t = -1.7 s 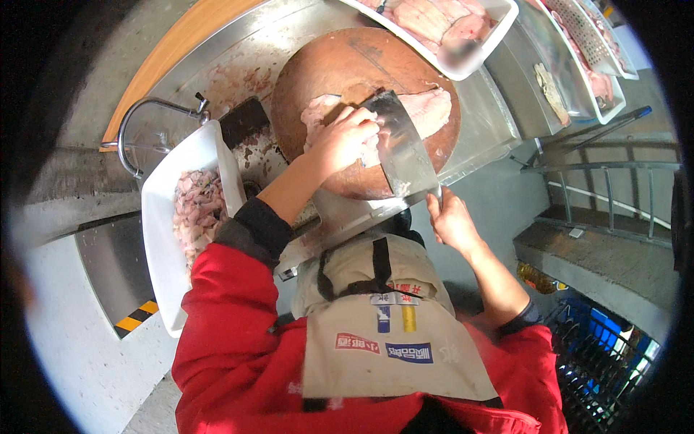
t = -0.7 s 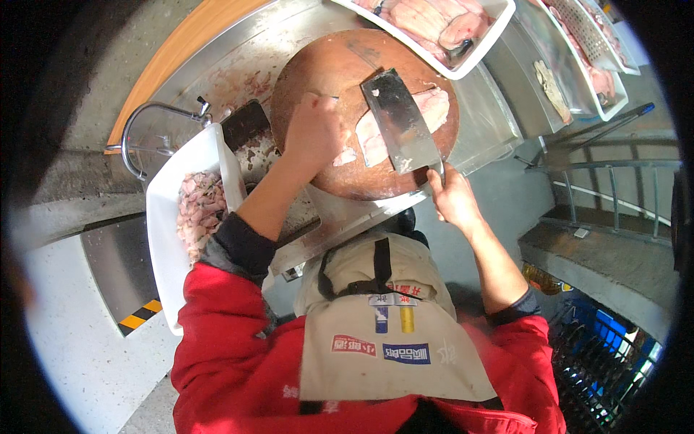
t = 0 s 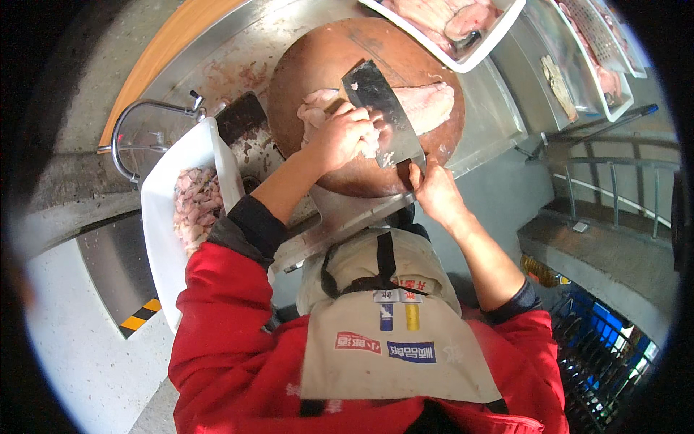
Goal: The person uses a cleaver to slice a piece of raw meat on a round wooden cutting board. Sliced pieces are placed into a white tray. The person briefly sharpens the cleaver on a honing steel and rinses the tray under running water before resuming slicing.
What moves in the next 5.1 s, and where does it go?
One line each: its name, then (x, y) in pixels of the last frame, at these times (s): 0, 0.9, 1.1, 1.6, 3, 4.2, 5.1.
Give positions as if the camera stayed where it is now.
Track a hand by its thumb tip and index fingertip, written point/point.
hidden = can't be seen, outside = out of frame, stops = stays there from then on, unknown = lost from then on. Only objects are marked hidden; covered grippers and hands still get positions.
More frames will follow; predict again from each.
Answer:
steel cleaver: (386, 115) (419, 195) (412, 127) (401, 127) (417, 147) (413, 183) (418, 124)
large raw fish fillet: (414, 113) (402, 116) (402, 116) (419, 112) (423, 111) (400, 118) (400, 118)
left hand: (368, 145)/(369, 141) (332, 129)/(335, 122) (335, 126)/(336, 122) (373, 143)/(375, 137) (376, 140)/(379, 131) (359, 138)/(360, 135) (349, 126)/(351, 120)
right hand: (414, 166)/(426, 162) (451, 242)/(460, 244) (444, 187)/(447, 195) (431, 181)/(441, 181) (444, 200)/(451, 203) (441, 242)/(455, 237) (451, 176)/(456, 187)

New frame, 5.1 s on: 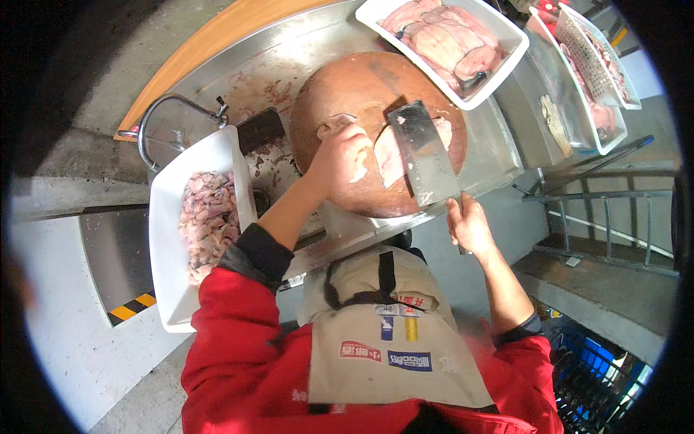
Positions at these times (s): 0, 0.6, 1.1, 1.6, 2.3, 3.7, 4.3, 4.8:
steel cleaver: (424, 154) (410, 156) (396, 137) (420, 218) (419, 168) (434, 216) (466, 173) (483, 166)
large raw fish fillet: (403, 148) (425, 141) (422, 144) (410, 147) (416, 145) (404, 148) (412, 146) (430, 146)
left hand: (363, 150)/(365, 145) (386, 162)/(387, 156) (385, 177)/(385, 172) (366, 160)/(365, 156) (388, 164)/(389, 158) (346, 139)/(349, 125) (408, 169)/(401, 137) (417, 156)/(417, 132)
right hand: (450, 203)/(454, 214) (434, 197)/(442, 201) (419, 181)/(427, 181) (442, 260)/(451, 263) (442, 212)/(449, 217) (462, 254)/(469, 254) (476, 210)/(477, 222) (487, 208)/(488, 220)

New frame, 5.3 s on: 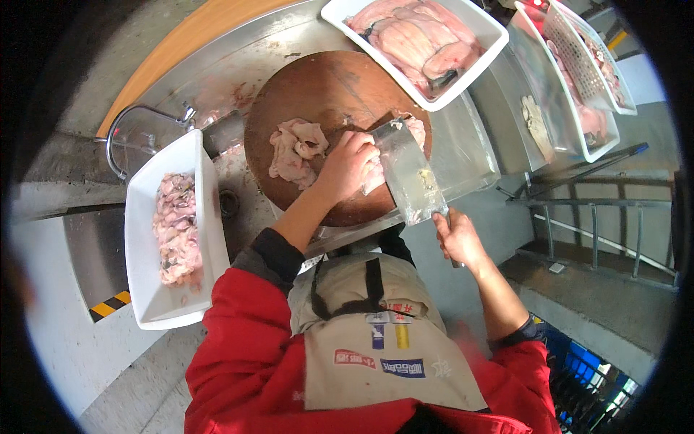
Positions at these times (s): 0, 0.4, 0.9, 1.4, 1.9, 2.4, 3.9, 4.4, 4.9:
steel cleaver: (411, 174) (393, 155) (378, 133) (387, 158) (375, 139) (411, 215) (384, 169) (374, 171) (457, 195)
large raw fish fillet: (388, 152) (395, 147) (397, 140) (397, 145) (395, 144) (387, 144) (390, 142) (394, 146) (394, 147)
left hand: (371, 164)/(375, 153) (368, 169)/(371, 157) (364, 174)/(367, 164) (369, 177)/(368, 171) (363, 171)/(365, 167) (322, 148)/(323, 147) (357, 170)/(359, 167) (307, 148)/(318, 141) (387, 170)/(401, 131)
right hand: (433, 214)/(438, 224) (417, 197)/(424, 204) (401, 173)/(411, 180) (413, 202)/(423, 206) (398, 183)/(411, 186) (435, 257)/(443, 261) (408, 215)/(420, 219) (400, 214)/(404, 223) (463, 239)/(462, 248)

